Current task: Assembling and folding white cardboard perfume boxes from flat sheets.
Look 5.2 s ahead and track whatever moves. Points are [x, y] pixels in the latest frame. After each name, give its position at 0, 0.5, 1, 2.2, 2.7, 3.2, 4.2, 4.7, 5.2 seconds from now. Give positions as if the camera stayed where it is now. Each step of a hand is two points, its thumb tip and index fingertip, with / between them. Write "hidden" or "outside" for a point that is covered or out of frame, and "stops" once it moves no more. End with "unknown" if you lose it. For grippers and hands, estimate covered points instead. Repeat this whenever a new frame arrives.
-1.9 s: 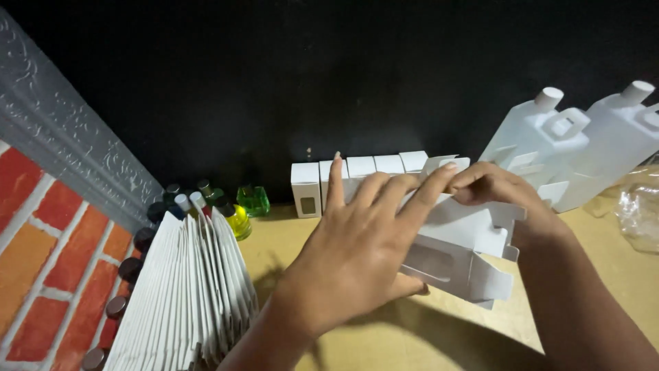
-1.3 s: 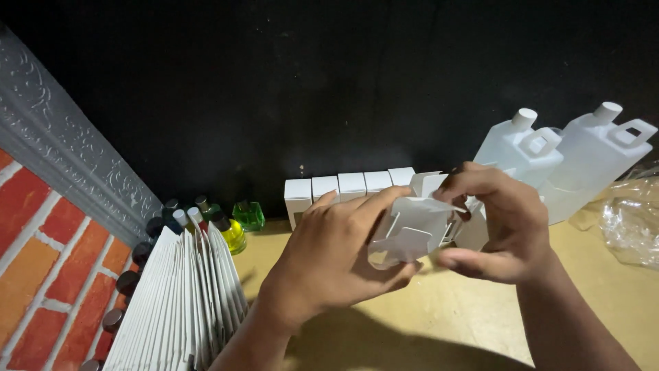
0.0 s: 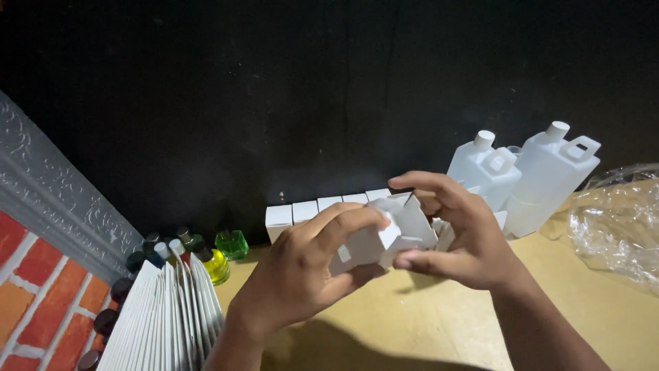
white cardboard perfume box: [385, 235] [392, 241] [394, 245] [373, 236] [365, 225] [380, 251] [399, 256] [395, 267] [393, 270]
left hand: [380, 274]/[380, 222] [383, 275]/[372, 242] [386, 276]/[377, 241] [363, 244]/[370, 189] [384, 262]/[362, 179] [379, 272]/[389, 217] [389, 284]/[405, 247] [381, 304]/[390, 255] [385, 284]/[378, 255]
right hand: [397, 263]/[394, 185] [414, 272]/[414, 236] [408, 270]/[425, 234] [404, 266]/[430, 215] [406, 248]/[415, 233] [412, 271]/[415, 248] [432, 221]/[434, 212] [421, 252]/[428, 215] [419, 254]/[404, 230]

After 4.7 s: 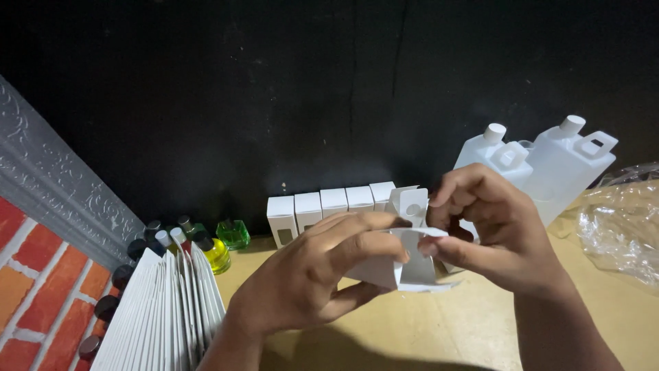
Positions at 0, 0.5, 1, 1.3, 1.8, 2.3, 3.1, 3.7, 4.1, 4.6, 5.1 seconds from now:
white cardboard perfume box: [402, 261] [400, 264] [402, 260] [401, 259] [397, 293] [356, 326] [364, 327] [357, 325] [357, 329] [370, 341] [366, 331]
left hand: [385, 298]/[397, 248] [390, 278]/[385, 248] [393, 280]/[387, 259] [395, 269]/[383, 254] [400, 320]/[387, 282] [354, 338]/[352, 334] outside/[353, 363] outside/[353, 340] [360, 368]/[362, 343] outside/[359, 357] [359, 344]/[360, 337]
right hand: [429, 246]/[437, 208] [427, 248]/[412, 223] [425, 247]/[405, 235] [431, 247]/[409, 218] [413, 276]/[405, 242] [390, 351]/[377, 322] [383, 343]/[382, 334] [378, 349]/[374, 346] [371, 346]/[367, 342] outside/[388, 350] [389, 352]/[386, 336]

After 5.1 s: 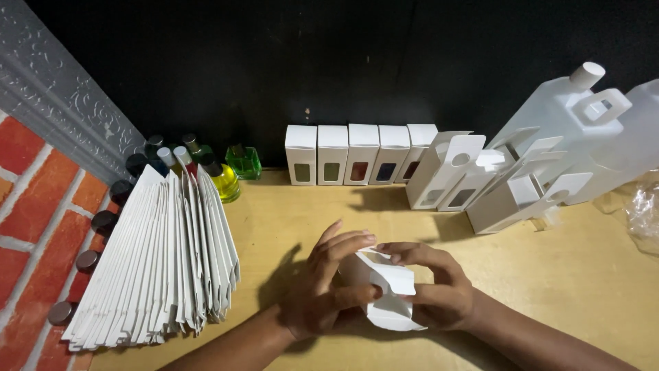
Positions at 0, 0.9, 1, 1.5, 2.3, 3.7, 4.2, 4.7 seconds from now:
white cardboard perfume box: [383, 284] [388, 296] [388, 297] [387, 295] [391, 297] [392, 271] [373, 268] [380, 297]
left hand: [373, 295]/[378, 291] [379, 313]/[385, 308] [376, 312]/[382, 311] [377, 318]/[385, 310] [383, 316]/[390, 316] [375, 325]/[360, 268] [389, 296]/[351, 244] [397, 318]/[383, 266]
right hand: [405, 307]/[405, 292] [410, 318]/[397, 293] [406, 317]/[394, 294] [448, 345]/[412, 285] [418, 295]/[392, 283] [426, 279]/[437, 244] [424, 291]/[433, 273] [415, 316]/[404, 288]

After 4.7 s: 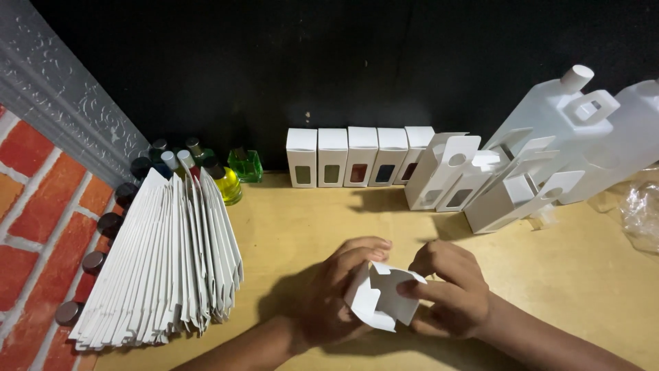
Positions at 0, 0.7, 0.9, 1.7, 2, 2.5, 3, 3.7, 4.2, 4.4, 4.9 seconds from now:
white cardboard perfume box: [381, 295] [379, 282] [380, 283] [376, 287] [372, 290] [373, 289] [378, 284] [419, 214] [406, 229] [410, 231] [416, 231]
left hand: [398, 315]/[384, 264] [385, 290]/[375, 275] [386, 304]/[388, 301] [378, 312]/[357, 300] [375, 309]/[366, 292] [385, 310]/[368, 281] [405, 320]/[373, 273] [428, 304]/[418, 203] [405, 275]/[399, 254] [405, 277]/[411, 264] [416, 253]/[416, 268]
right hand: [416, 312]/[405, 286] [400, 312]/[382, 289] [397, 311]/[389, 290] [407, 316]/[404, 299] [396, 316]/[406, 306] [394, 310]/[391, 280] [405, 309]/[406, 261] [437, 243]/[484, 172] [431, 275]/[445, 245] [414, 268]/[426, 232] [432, 282]/[432, 251]

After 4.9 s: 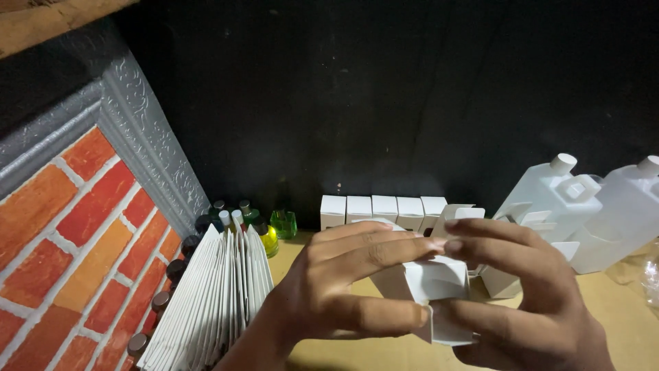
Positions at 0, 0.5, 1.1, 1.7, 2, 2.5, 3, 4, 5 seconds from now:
white cardboard perfume box: [430, 286] [430, 282] [435, 281] [436, 289] [433, 287] [435, 287] [426, 282] [407, 268] [406, 260]
left hand: [430, 302]/[429, 311] [414, 326]/[430, 306] [426, 311]/[430, 286] [422, 323]/[425, 310] [415, 328]/[424, 304] [426, 322]/[425, 297] [419, 307]/[409, 288] [383, 275]/[395, 257] [381, 248]/[394, 227]
right hand: [445, 331]/[445, 304] [439, 317]/[450, 286] [428, 339]/[456, 343] [474, 370]/[451, 297] [455, 354]/[453, 292] [442, 332]/[454, 267] [474, 323]/[476, 283] [474, 308]/[476, 263] [415, 291]/[440, 274]

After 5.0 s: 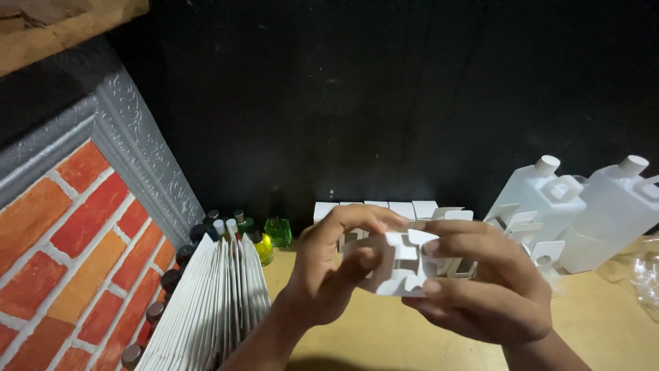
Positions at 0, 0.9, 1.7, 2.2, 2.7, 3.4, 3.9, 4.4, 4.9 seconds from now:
white cardboard perfume box: [395, 264] [382, 293] [384, 293] [393, 287] [393, 283] [390, 287] [390, 281] [386, 276] [382, 275]
left hand: [368, 253]/[383, 233] [360, 317]/[405, 255] [369, 288]/[412, 265] [364, 310]/[409, 264] [375, 309]/[408, 261] [385, 287]/[403, 256] [390, 282]/[398, 257] [378, 268]/[392, 250] [388, 286]/[395, 248]
right hand: [406, 295]/[428, 277] [398, 313]/[408, 278] [396, 318]/[397, 290] [405, 309]/[426, 278] [430, 329]/[441, 259] [404, 317]/[426, 265] [401, 311]/[406, 289] [402, 312]/[420, 289] [399, 300]/[401, 271]

